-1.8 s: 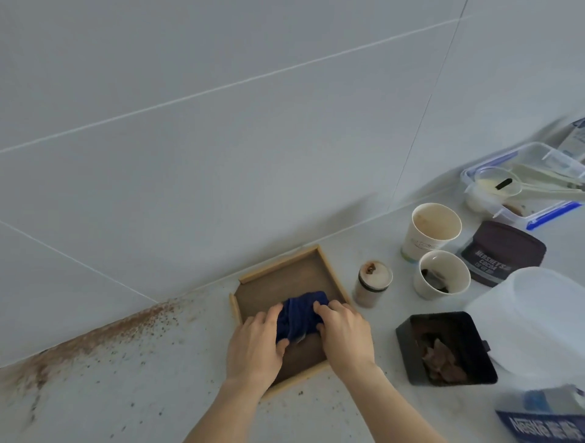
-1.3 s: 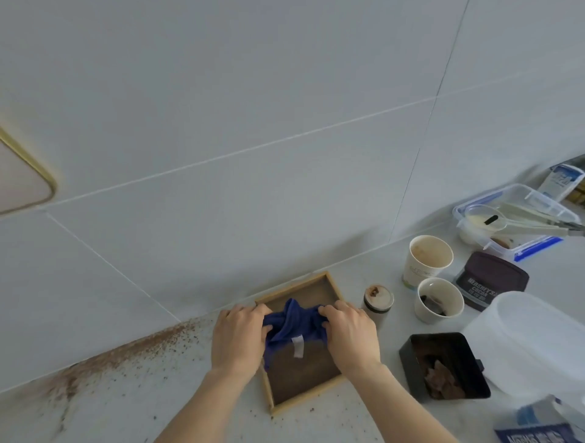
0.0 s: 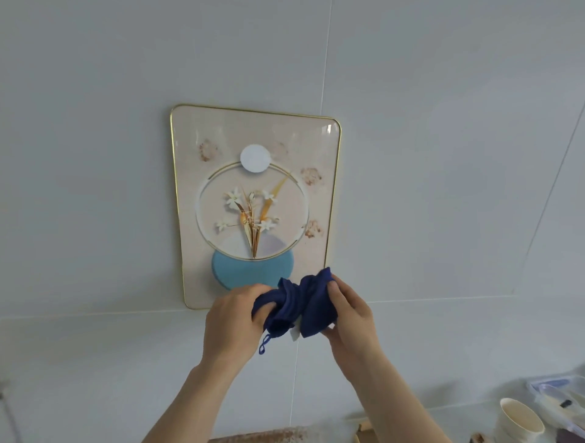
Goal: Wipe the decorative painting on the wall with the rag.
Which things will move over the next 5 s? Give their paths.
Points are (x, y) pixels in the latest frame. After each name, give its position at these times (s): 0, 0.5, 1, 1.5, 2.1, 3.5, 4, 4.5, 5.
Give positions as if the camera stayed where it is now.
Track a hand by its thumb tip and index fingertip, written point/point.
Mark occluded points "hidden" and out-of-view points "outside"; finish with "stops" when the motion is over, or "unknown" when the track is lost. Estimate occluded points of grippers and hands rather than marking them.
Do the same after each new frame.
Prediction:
dark blue rag: (298, 305) (320, 255) (304, 231) (312, 221) (314, 300) (317, 174) (312, 201) (313, 221) (302, 173)
left hand: (267, 301)/(274, 297) (280, 261)/(281, 228) (283, 217)/(280, 188) (282, 217)/(279, 188) (280, 217)/(279, 188) (287, 213)/(271, 173) (287, 213)/(271, 173) (283, 214)/(272, 172) (270, 189)/(253, 151)
right hand: (326, 283)/(317, 281) (321, 258)/(337, 232) (303, 237)/(302, 222) (316, 223)/(313, 210) (320, 303)/(307, 302) (331, 179)/(326, 153) (327, 200)/(316, 181) (337, 227)/(314, 207) (314, 167)/(314, 140)

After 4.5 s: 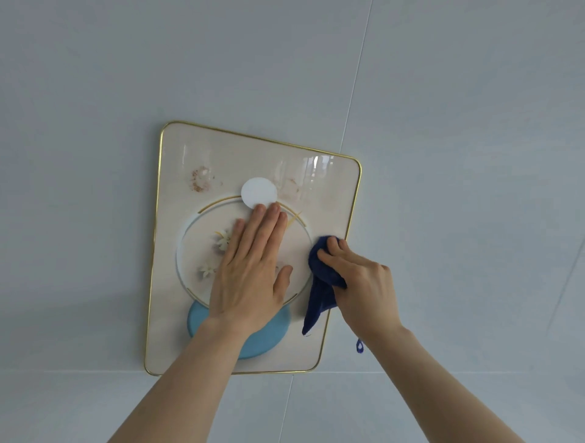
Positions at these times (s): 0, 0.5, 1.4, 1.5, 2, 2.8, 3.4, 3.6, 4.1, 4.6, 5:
dark blue rag: (322, 276) (320, 223) (280, 216) (285, 220) (288, 215) (286, 226) (282, 231) (214, 215) (238, 193) (248, 207) (249, 244)
left hand: (285, 263)/(277, 212) (273, 232)/(258, 186) (274, 239)/(252, 191) (276, 238)/(253, 190) (277, 245)/(254, 191) (284, 254)/(255, 191) (214, 231)/(154, 158) (207, 233)/(156, 165) (209, 235)/(158, 169) (211, 240)/(158, 167) (212, 239)/(156, 167)
right hand: (348, 284)/(322, 257) (331, 213)/(334, 181) (285, 215)/(274, 187) (287, 219)/(276, 195) (269, 214)/(283, 187) (287, 226)/(285, 205) (288, 224)/(285, 198) (223, 196)/(213, 171) (247, 164)/(236, 145) (253, 182)/(238, 165) (262, 224)/(244, 205)

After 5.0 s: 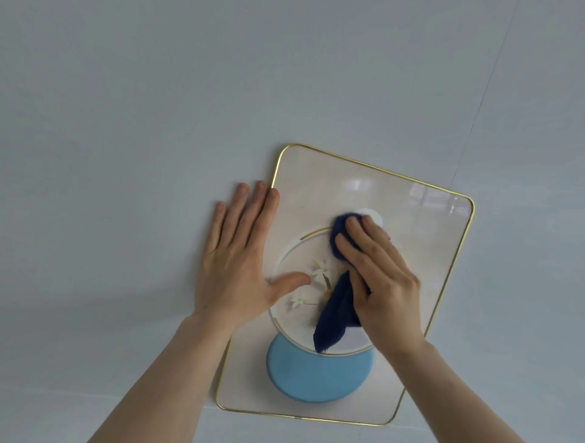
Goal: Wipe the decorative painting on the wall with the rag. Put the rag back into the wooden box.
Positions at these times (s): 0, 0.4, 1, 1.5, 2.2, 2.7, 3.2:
dark blue rag: (344, 279) (349, 348) (405, 372) outside outside outside outside
left hand: (310, 271)/(265, 188) (308, 272)/(264, 193) (307, 303)/(276, 222) outside outside outside outside
right hand: (361, 258)/(347, 236) (365, 332)/(341, 308) (415, 324)/(412, 297) (443, 436)/(445, 431) outside outside outside

